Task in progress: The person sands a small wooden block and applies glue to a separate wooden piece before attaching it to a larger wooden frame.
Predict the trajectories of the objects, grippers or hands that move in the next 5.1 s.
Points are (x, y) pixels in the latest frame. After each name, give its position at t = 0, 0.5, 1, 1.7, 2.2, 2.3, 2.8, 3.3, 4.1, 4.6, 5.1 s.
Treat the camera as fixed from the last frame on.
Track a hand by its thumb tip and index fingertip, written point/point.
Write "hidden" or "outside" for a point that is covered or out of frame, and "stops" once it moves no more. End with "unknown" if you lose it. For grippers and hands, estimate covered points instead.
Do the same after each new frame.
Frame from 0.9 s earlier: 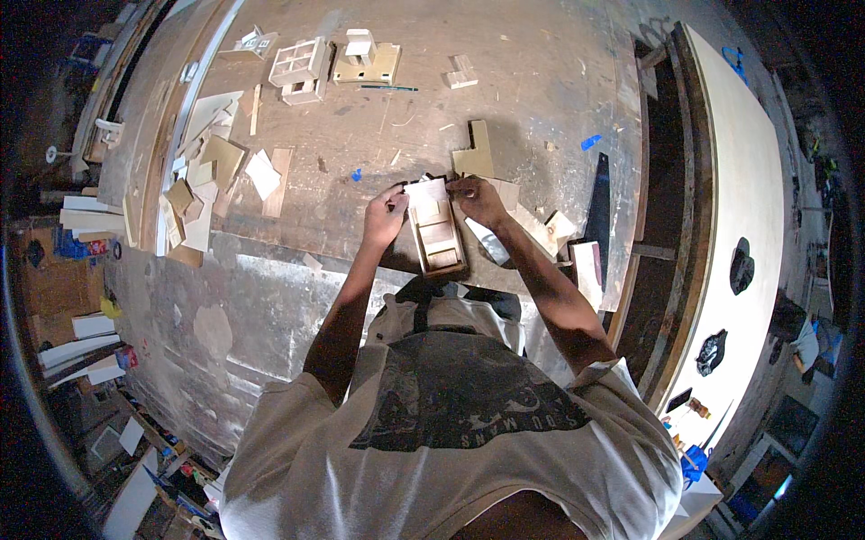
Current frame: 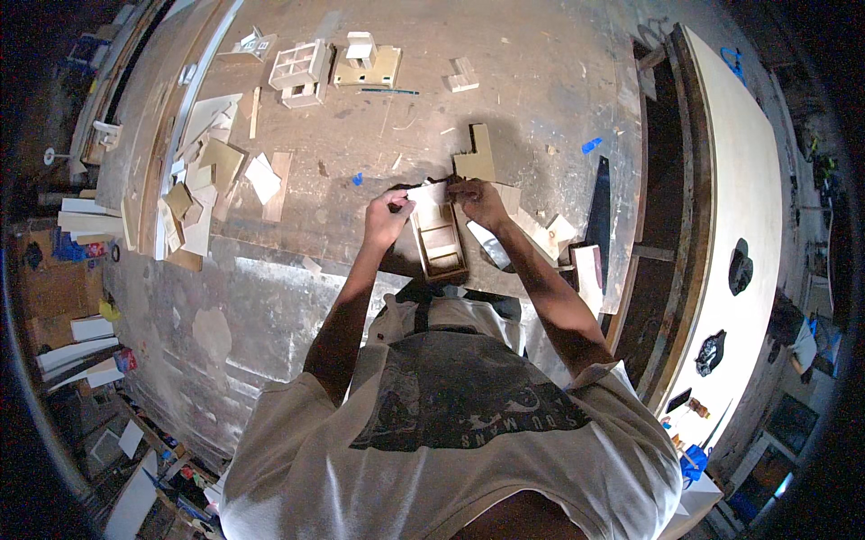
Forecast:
small flat wooden piece: (428, 200) (427, 200) (441, 224) (555, 239) (649, 278) (660, 289) (700, 317) (710, 332) (710, 338) (719, 335) (726, 332)
sanding block with reddish sandpaper: (588, 273) (588, 273) (588, 273) (582, 258) (671, 282) (708, 313) (730, 335) (739, 337) (746, 350) (743, 365) (755, 350)
left hand: (412, 204)/(403, 194) (405, 198)/(403, 190) (429, 198)/(440, 187) (554, 234)/(563, 225) (656, 283)/(653, 270) (667, 295)/(667, 280) (708, 316)/(703, 309) (721, 322)/(706, 327) (723, 327)/(710, 328) (721, 339)/(722, 327) (723, 339)/(730, 325)
right hand: (460, 197)/(451, 190) (453, 197)/(451, 192) (444, 243)/(442, 250) (566, 275)/(587, 261) (663, 288)/(672, 266) (684, 330)/(711, 301) (707, 345)/(735, 322) (722, 354)/(735, 326) (719, 370)/(744, 342) (722, 378)/(748, 351) (732, 356)/(761, 336)

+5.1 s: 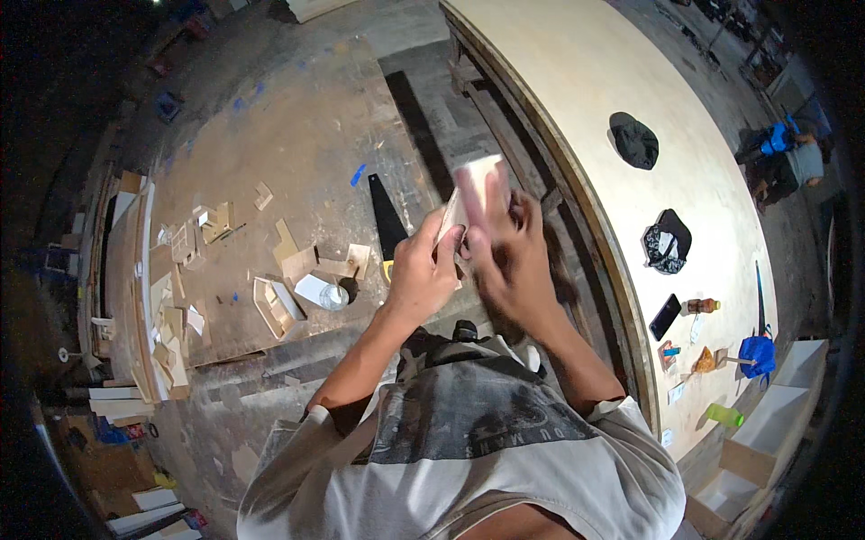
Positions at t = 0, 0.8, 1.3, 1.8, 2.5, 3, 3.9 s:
small flat wooden piece: (450, 220) (450, 226) (444, 231) (453, 210) (444, 214) (451, 216) (433, 248)
sanding block with reddish sandpaper: (484, 197) (480, 192) (470, 203) (474, 193) (503, 209) (487, 215) (466, 221)
left hand: (451, 228)/(453, 207) (443, 231)/(451, 222) (447, 228)/(450, 220) (434, 228)/(442, 205) (441, 216)/(449, 210) (437, 228)/(437, 212) (426, 222)/(440, 244)
right hand: (476, 234)/(496, 174) (470, 243)/(478, 191) (472, 241)/(480, 190) (480, 227)/(482, 181) (509, 229)/(512, 183) (491, 236)/(487, 198) (477, 282)/(470, 220)

